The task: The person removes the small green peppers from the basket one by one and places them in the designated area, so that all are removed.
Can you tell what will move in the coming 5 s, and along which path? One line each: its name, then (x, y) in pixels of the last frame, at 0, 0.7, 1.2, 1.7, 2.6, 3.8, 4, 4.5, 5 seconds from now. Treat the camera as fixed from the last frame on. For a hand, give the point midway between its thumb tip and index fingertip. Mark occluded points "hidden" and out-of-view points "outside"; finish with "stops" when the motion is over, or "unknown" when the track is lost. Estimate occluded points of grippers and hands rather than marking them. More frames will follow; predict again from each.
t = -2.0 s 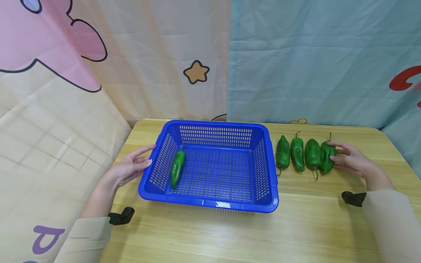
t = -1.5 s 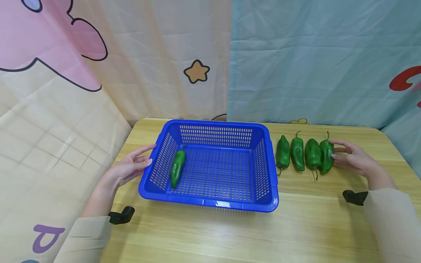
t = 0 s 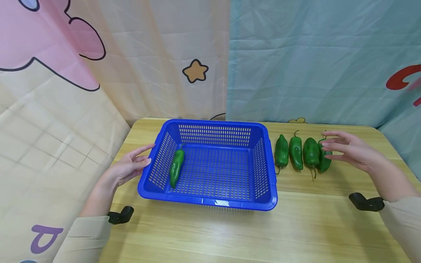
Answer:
right hand: (325, 140) (296, 136) (276, 133) (255, 135) (228, 137) (200, 149) (193, 152) (184, 156) (179, 158)

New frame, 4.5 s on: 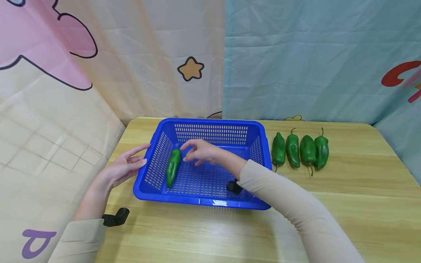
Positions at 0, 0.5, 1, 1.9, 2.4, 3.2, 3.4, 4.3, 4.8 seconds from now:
right hand: (180, 156) (175, 158) (173, 159) (169, 163) (167, 163) (167, 163) (168, 162) (167, 160) (169, 155)

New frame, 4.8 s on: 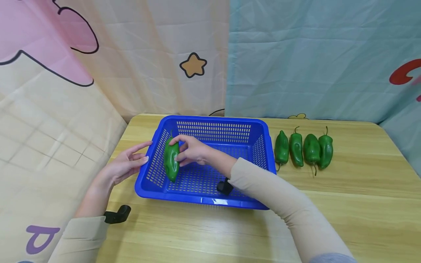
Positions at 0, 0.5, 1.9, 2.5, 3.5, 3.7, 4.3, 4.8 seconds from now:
dented green pepper: (172, 159) (177, 155) (193, 155) (203, 155) (225, 147) (230, 146) (244, 143) (257, 141)
right hand: (170, 154) (176, 150) (194, 148) (205, 148) (227, 139) (233, 138) (247, 136) (261, 133)

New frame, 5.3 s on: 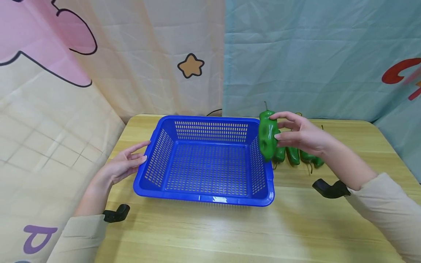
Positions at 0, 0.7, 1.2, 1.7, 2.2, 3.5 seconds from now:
dented green pepper: (268, 135) (290, 137) (306, 141) (322, 142) (335, 147) hidden
right hand: (272, 127) (295, 127) (313, 133) (332, 135) (344, 141) unknown

